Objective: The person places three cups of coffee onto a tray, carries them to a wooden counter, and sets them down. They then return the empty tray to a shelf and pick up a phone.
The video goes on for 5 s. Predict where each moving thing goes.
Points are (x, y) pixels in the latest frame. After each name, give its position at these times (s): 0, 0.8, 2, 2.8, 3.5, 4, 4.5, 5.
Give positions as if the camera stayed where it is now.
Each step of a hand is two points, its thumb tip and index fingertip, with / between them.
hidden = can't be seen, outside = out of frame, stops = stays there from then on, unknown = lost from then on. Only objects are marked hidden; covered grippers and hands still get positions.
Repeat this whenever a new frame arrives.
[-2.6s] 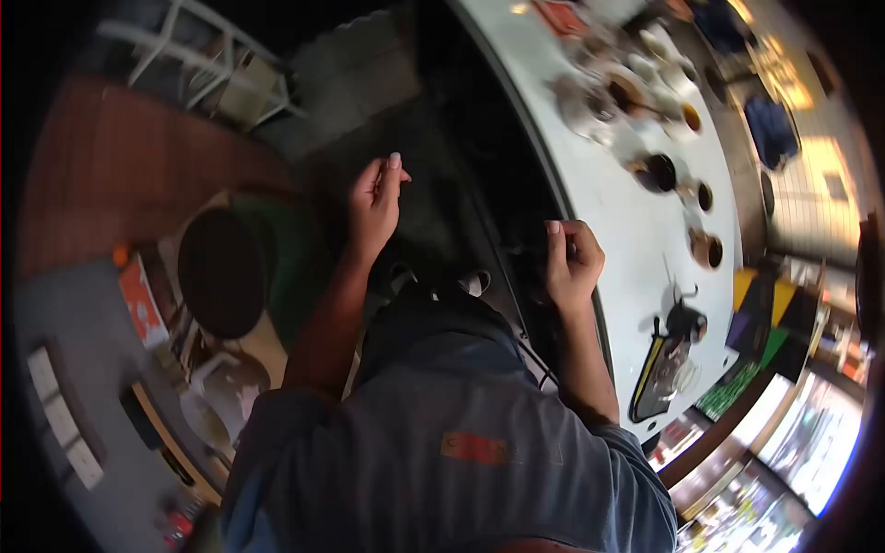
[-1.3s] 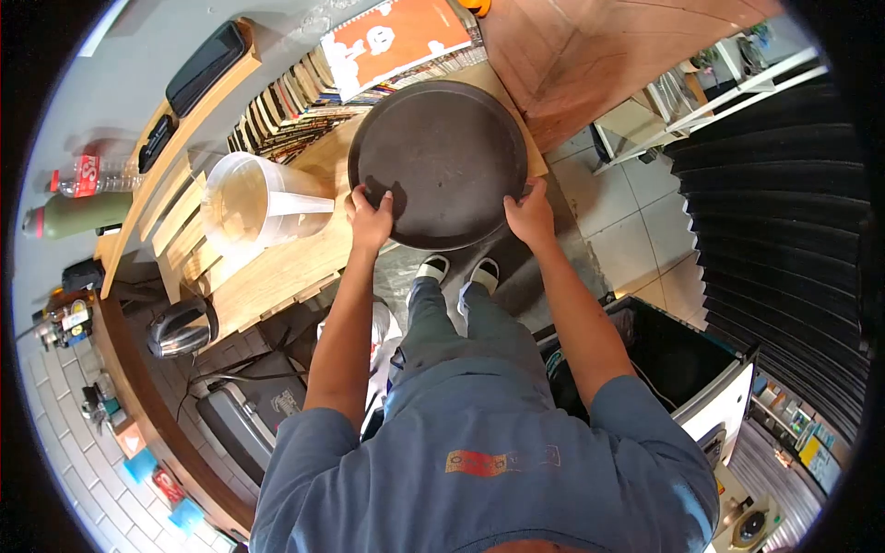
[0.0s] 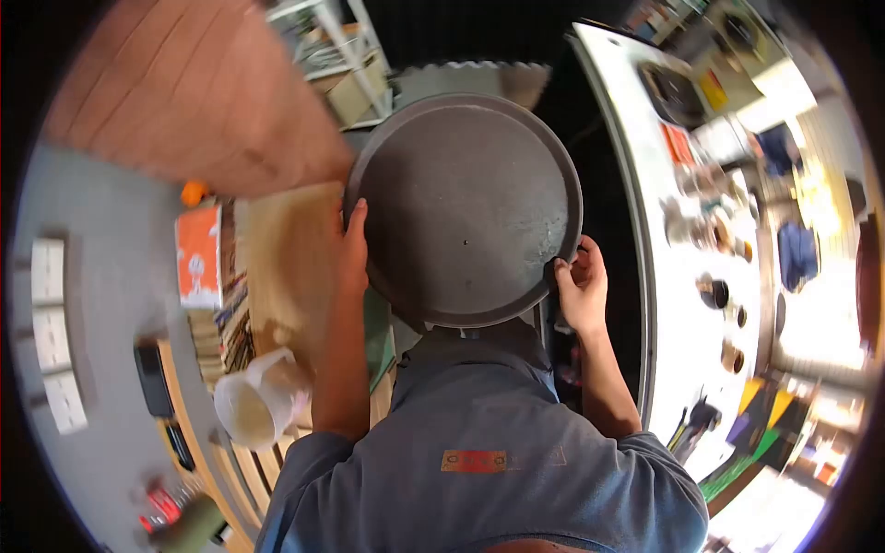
round dark serving tray: (463, 212) (717, 350) (651, 366) stops
black coffee cup: (714, 293) (714, 293) (714, 293) (714, 293) (715, 294) (730, 304) (709, 328) (706, 331)
left hand: (361, 200)/(350, 196) (728, 277)/(722, 251) (672, 301)/(673, 293) (681, 296)/(677, 281) (708, 285)/(693, 292) (722, 294)/(707, 302) (701, 320)/(687, 327) (697, 325)/(684, 330)
right hand: (559, 262)/(571, 238) (670, 435)/(685, 435) (631, 435)/(636, 437) (698, 396)/(701, 397) (722, 303)/(711, 302) (738, 315)/(729, 311) (717, 342)/(708, 338) (715, 345)/(707, 340)

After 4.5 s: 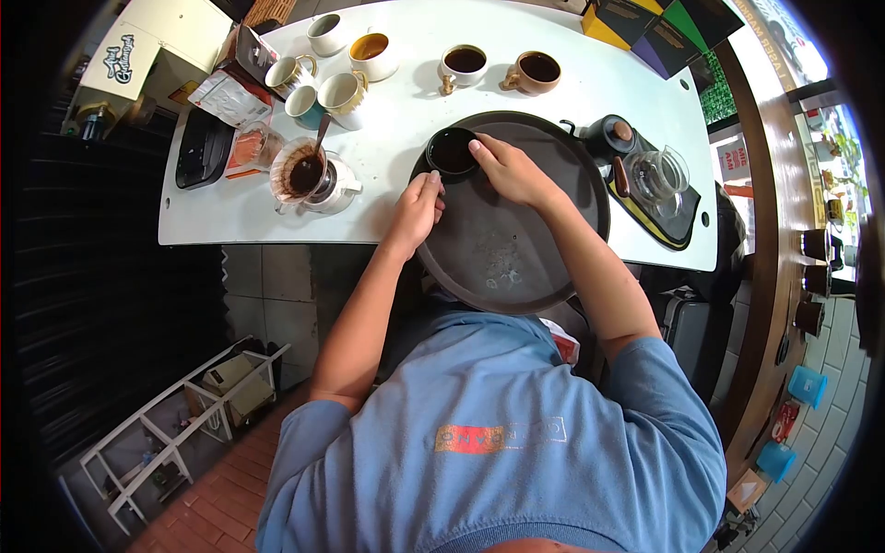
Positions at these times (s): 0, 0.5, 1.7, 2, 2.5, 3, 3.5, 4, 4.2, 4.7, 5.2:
white coffee cup: (463, 65) (463, 65) (459, 63) (456, 61) (477, 45) (542, 133) (556, 178) (576, 180) stops
left hand: (434, 173)/(443, 195) (440, 181)/(448, 197) (447, 76)/(456, 92) (444, 72)/(454, 90) (452, 61)/(465, 81) (509, 151)/(522, 174) (530, 194)/(535, 210) (554, 192)/(556, 208) (556, 194)/(556, 210) (551, 171)/(538, 173) (513, 61)/(502, 79)
right hand: (474, 143)/(476, 140) (479, 148)/(478, 143) (474, 54)/(474, 68) (471, 41)/(480, 62) (507, 25)/(505, 44) (585, 119)/(575, 132) (571, 190)/(578, 177) (585, 189)/(595, 181) (584, 191)/(594, 184) (611, 181)/(631, 166) (554, 51)/(571, 64)

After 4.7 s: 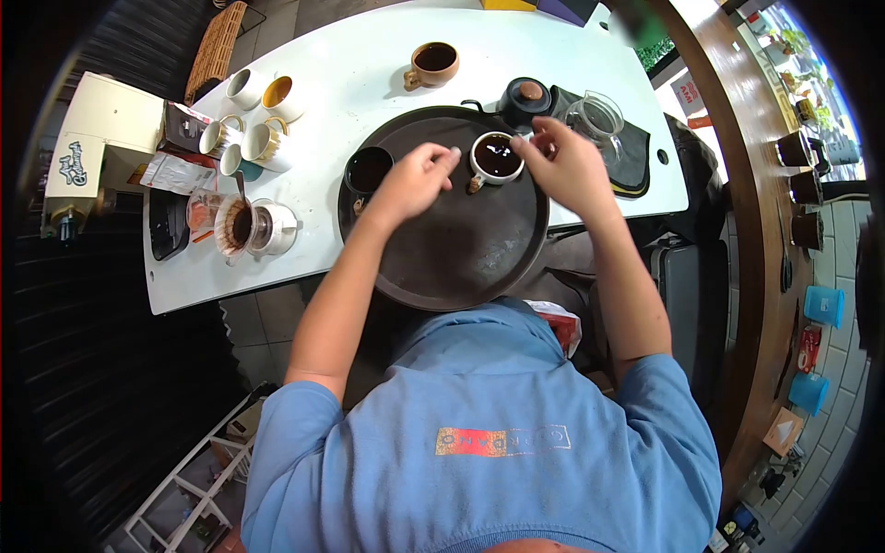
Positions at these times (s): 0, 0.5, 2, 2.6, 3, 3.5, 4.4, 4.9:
brown coffee cup: (434, 62) (433, 62) (431, 52) (436, 212) (441, 227) stops
left hand: (456, 155)/(450, 161) (405, 61)/(403, 81) (390, 68)/(396, 99) (410, 238)/(420, 258) (414, 249)/(423, 267) (418, 247)/(425, 266) (386, 224)/(391, 234) (387, 191)/(348, 159)
right hand: (516, 145)/(540, 123) (437, 37)/(464, 43) (433, 3)/(457, 39) (447, 185)/(452, 184) (536, 210)/(560, 200) (529, 219)/(556, 203) (530, 223)/(555, 212) (490, 193)/(531, 159)

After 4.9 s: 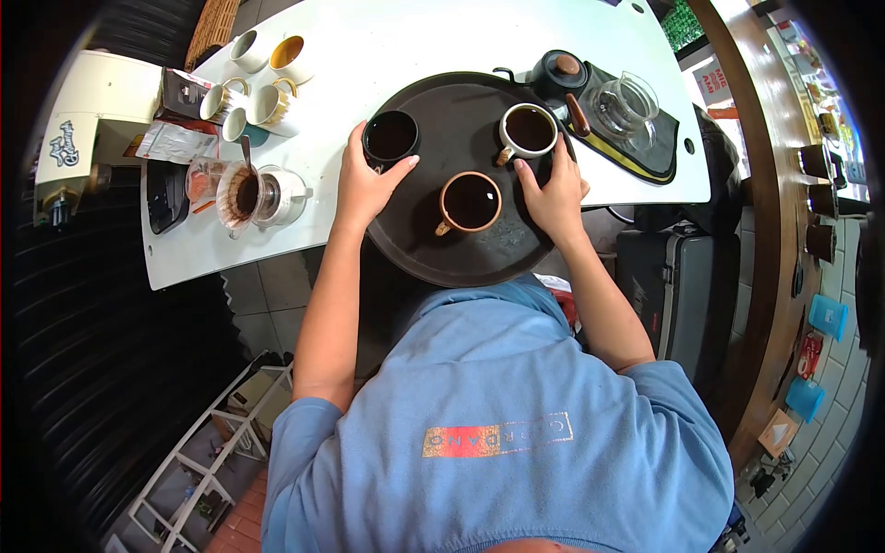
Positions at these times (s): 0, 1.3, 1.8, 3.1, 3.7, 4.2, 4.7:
round dark serving tray: (465, 180) (467, 179) (463, 179) (454, 179) (471, 189) (466, 197) (455, 217)
black coffee cup: (390, 137) (393, 131) (379, 131) (333, 141) (382, 155) (376, 176) (365, 240)
white coffee cup: (528, 130) (518, 122) (518, 122) (523, 122) (523, 125) (506, 125) (459, 132)
brown coffee cup: (470, 202) (469, 202) (454, 197) (414, 201) (463, 208) (464, 220) (474, 247)
left hand: (408, 159)/(365, 123) (417, 153)/(369, 112) (271, 230)/(307, 177) (327, 103)/(345, 108) (437, 101)/(421, 95) (420, 112)/(399, 116) (371, 155)/(348, 174)
right hand: (519, 167)/(563, 135) (515, 156)/(547, 122) (559, 201)/(584, 187) (548, 228)/(557, 217) (561, 230)/(567, 229) (557, 240)/(566, 229) (558, 221)/(564, 204)

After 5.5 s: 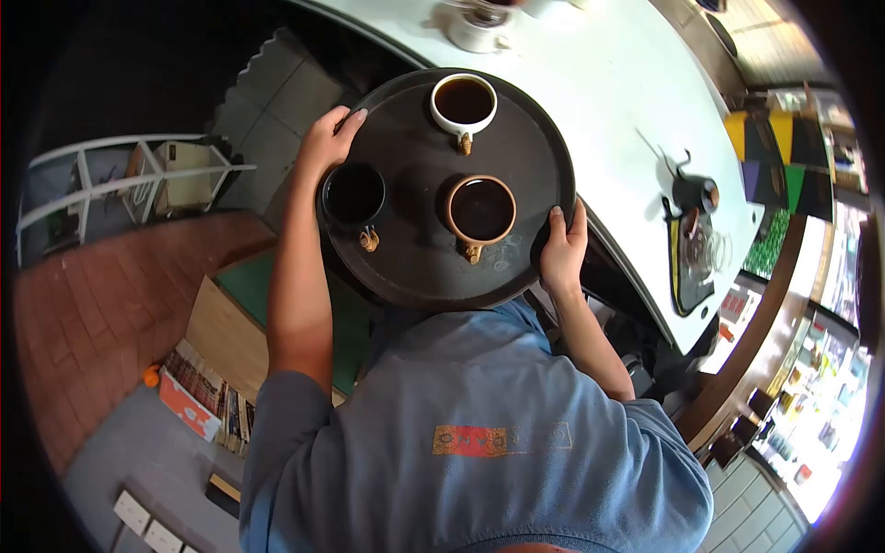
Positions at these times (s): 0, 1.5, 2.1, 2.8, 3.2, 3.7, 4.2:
round dark serving tray: (447, 189) (190, 13) outside hidden hidden hidden hidden
black coffee cup: (353, 195) (147, 52) outside hidden hidden hidden hidden
white coffee cup: (463, 104) outside outside hidden hidden hidden hidden
brown coffee cup: (480, 210) outside hidden hidden hidden hidden hidden
left hand: (361, 111)/(346, 128) (150, 26)/(148, 39) unknown
right hand: (556, 206)/(560, 190) outside outside outside unknown

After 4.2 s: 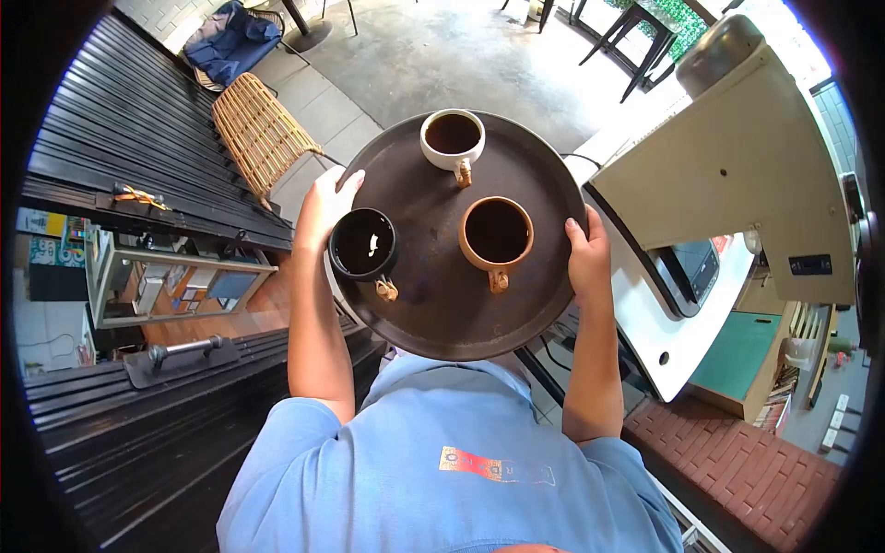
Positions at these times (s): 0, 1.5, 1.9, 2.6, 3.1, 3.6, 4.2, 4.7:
round dark serving tray: (456, 235) (422, 18) outside outside outside outside (686, 11) (694, 20)
black coffee cup: (364, 245) (365, 16) outside outside outside outside outside (684, 3)
white coffee cup: (452, 138) outside outside outside outside outside (703, 9) (711, 20)
brown coffee cup: (496, 234) (445, 15) outside outside outside outside (697, 17) (703, 25)
left hand: (361, 175)/(342, 173) outside/(359, 4) outside outside outside outside outside (689, 5)/(689, 5)
right hand: (572, 219)/(571, 202) (494, 11)/(496, 10) outside outside outside (692, 11)/(696, 16) (710, 28)/(714, 34) (716, 36)/(721, 43)

